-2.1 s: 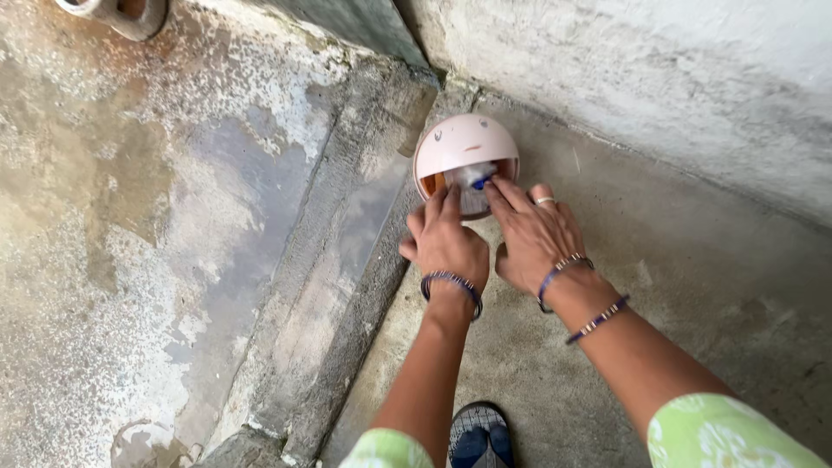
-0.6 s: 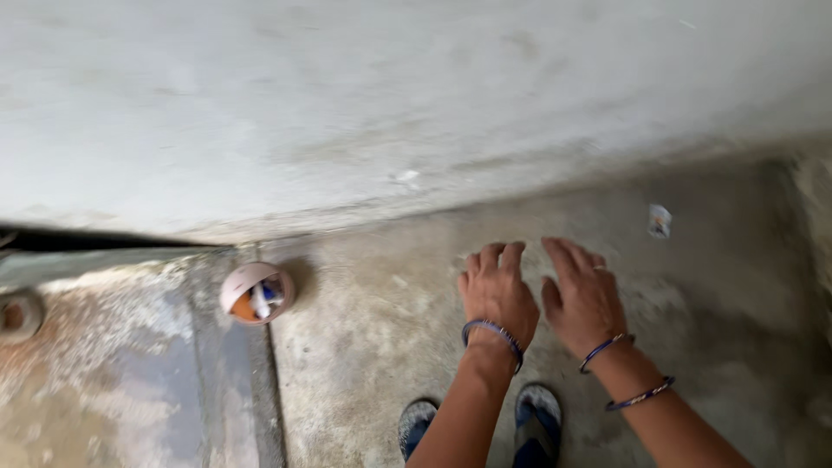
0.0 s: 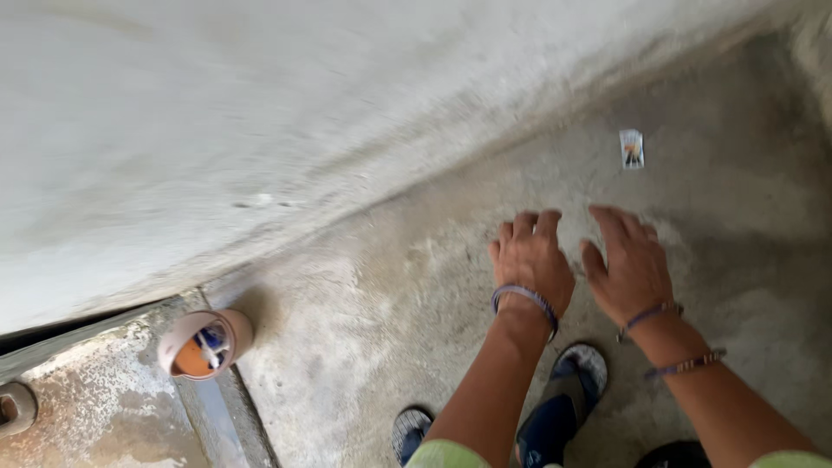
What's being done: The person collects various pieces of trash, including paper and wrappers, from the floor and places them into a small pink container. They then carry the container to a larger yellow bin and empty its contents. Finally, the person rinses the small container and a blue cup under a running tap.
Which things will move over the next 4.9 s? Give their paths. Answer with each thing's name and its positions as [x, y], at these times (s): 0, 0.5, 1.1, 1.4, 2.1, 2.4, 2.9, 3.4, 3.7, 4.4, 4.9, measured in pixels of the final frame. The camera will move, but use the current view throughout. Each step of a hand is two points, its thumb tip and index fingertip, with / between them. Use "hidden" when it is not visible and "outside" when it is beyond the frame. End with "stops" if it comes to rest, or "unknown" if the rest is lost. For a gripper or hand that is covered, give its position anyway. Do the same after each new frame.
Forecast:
small pink bin with domed lid: [205, 343] [205, 343] [205, 343] [205, 343] [205, 343] [205, 343] [205, 343] [205, 343] [205, 343] [201, 339] [73, 406]
small white printed sachet: [632, 149] [632, 149] [624, 152] [619, 154] [567, 180] [500, 204] [360, 277] [210, 353] hidden hidden hidden
left hand: [549, 260]/[555, 218] [603, 189]/[606, 171] [602, 168]/[605, 146] [601, 166]/[599, 144] [550, 177]/[548, 170] [484, 205]/[480, 205] [349, 281]/[348, 279] [211, 360]/[212, 361] [210, 353]/[212, 352] [174, 390]/[178, 381] [53, 465]/[63, 449]
right hand: [585, 240]/[593, 206] [629, 203]/[645, 185] [624, 166]/[644, 159] [621, 166]/[632, 163] [567, 194]/[574, 188] [520, 210]/[520, 203] [377, 277]/[379, 268] [227, 350]/[213, 344] [234, 357]/[216, 340] [199, 324]/[213, 321] [60, 402]/[83, 374]

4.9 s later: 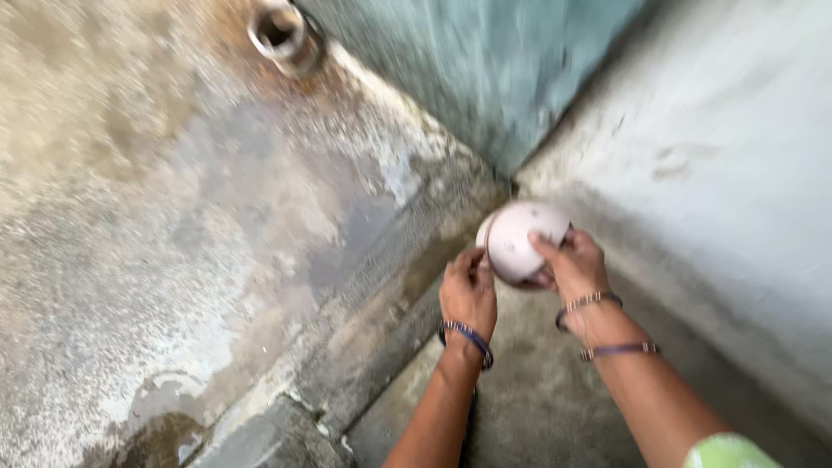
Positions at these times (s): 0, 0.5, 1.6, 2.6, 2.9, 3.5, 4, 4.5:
small pink bin with domed lid: [526, 243] [533, 245] hidden hidden outside outside outside outside
left hand: [481, 261]/[478, 250] [423, 225]/[424, 225] outside/[143, 366] outside outside outside outside outside
right hand: [534, 236]/[548, 231] [564, 233]/[552, 201] unknown

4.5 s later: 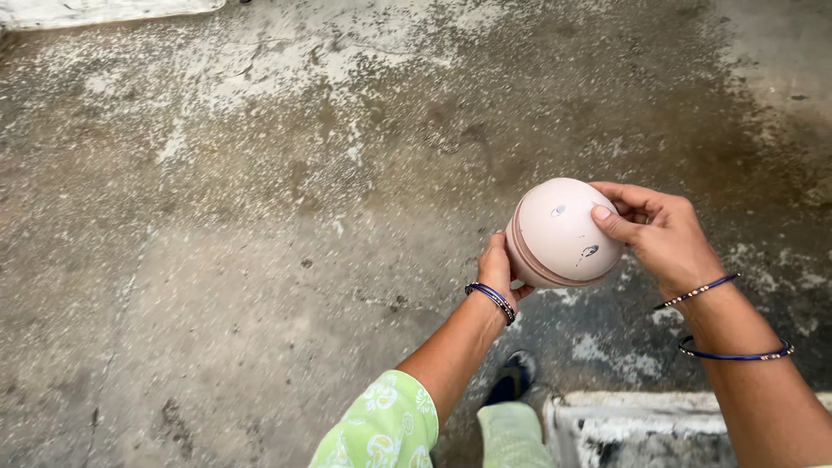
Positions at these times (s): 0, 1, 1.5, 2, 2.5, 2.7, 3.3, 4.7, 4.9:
small pink bin with domed lid: [563, 234] outside outside outside outside outside outside outside outside
left hand: [501, 231]/[519, 239] outside outside outside outside outside outside outside outside
right hand: [594, 214]/[590, 191] outside outside outside outside outside outside outside outside

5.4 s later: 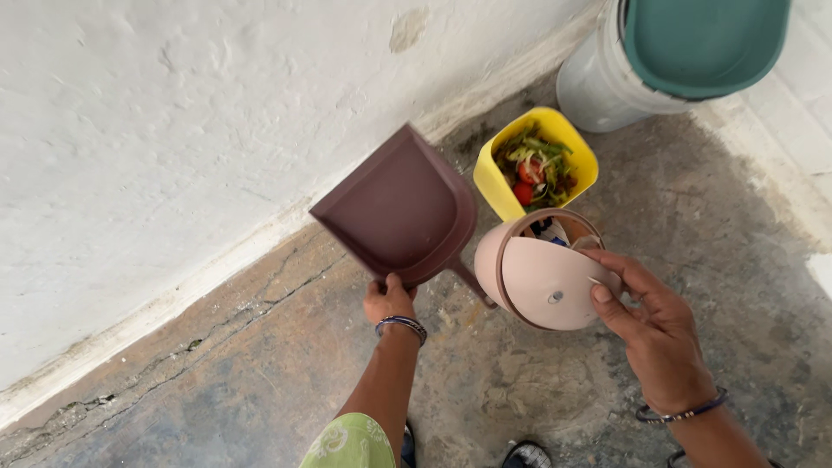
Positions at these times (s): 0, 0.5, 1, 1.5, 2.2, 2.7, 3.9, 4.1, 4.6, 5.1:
small pink bin with domed lid: [542, 269] [518, 251] [544, 172] [553, 156] [546, 148] [549, 146] [600, 125] [600, 143] [564, 151] [657, 113]
maroon dustpan: [397, 211] [400, 245] [391, 250] stops
blue plastic wrapper: [558, 242] hidden hidden hidden hidden hidden hidden [572, 181] [552, 176] [542, 173]
left hand: [392, 273]/[397, 274] [397, 281]/[390, 287] [484, 131]/[470, 126] [567, 120]/[494, 106] [558, 113]/[491, 100] [550, 159]/[509, 97] [554, 107]/[524, 71] [521, 143]/[522, 131] [545, 159]/[547, 145] [529, 170]/[529, 168]
right hand: [596, 289]/[587, 257] [582, 257]/[575, 233] [629, 157]/[591, 158] [612, 134]/[581, 149] [589, 133]/[585, 139] [595, 145]/[582, 134] [590, 162]/[640, 118] [625, 156]/[602, 137] [580, 166]/[573, 150] [633, 146]/[699, 121]

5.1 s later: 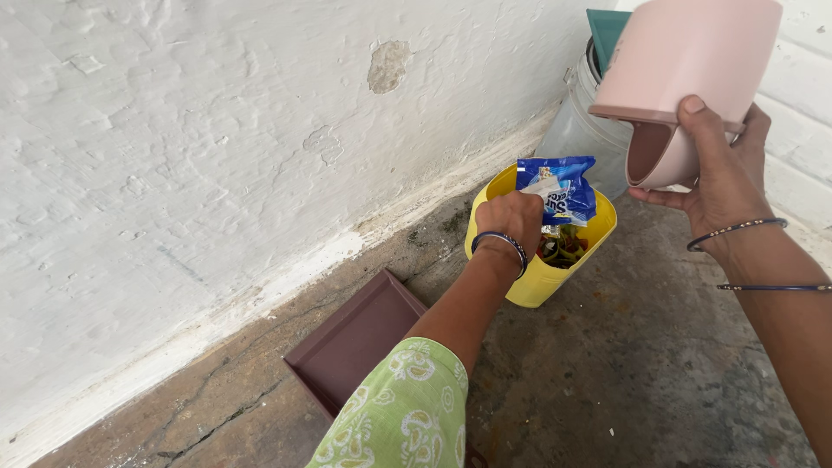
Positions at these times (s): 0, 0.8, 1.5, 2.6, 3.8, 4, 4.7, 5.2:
small pink bin with domed lid: [686, 85] [589, 132] [616, 126] [648, 118] [595, 160] [557, 207] [716, 245] [647, 331]
blue plastic wrapper: [559, 190] [537, 214] stops
left hand: [533, 214]/[532, 215] [472, 111]/[529, 133] [470, 116]/[486, 134] [466, 109]/[489, 158] [473, 199]/[480, 179] [469, 210]/[476, 194] [534, 224]/[541, 211] [593, 282]/[599, 271]
right hand: [678, 109]/[732, 100] [573, 196]/[660, 129] [593, 185]/[678, 132] [729, 109]/[638, 128] [612, 221]/[598, 118] [569, 253]/[520, 205] [685, 259]/[680, 193] [638, 373]/[614, 294]

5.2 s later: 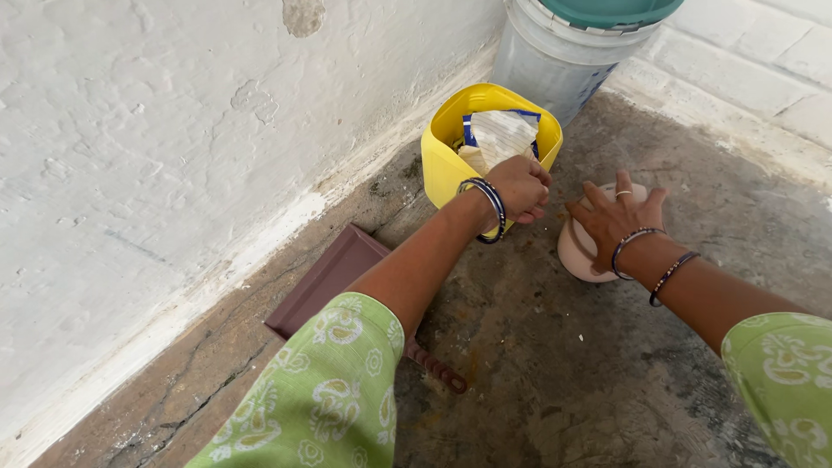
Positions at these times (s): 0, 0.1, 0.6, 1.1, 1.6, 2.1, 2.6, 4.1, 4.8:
small pink bin with domed lid: [602, 234] [606, 233] [606, 233] [606, 233] [606, 233] [606, 233] [606, 233] [705, 79] hidden
maroon dustpan: [341, 289] [341, 289] [341, 289] [322, 314] [334, 270] [495, 122] [491, 106] [478, 55] [478, 55]
left hand: [545, 195]/[551, 184] [541, 195]/[547, 187] [444, 197]/[447, 196] [368, 216]/[373, 219] [406, 159]/[411, 158] [502, 94]/[506, 87] [548, 153]/[531, 134] [615, 21]/[617, 8] unknown
right hand: [598, 275]/[570, 206] [589, 272]/[567, 205] [452, 266]/[466, 256] [412, 283]/[420, 267] [425, 214]/[426, 203] [584, 110]/[583, 101] [623, 118]/[620, 133] [691, 92]/[728, 83] unknown

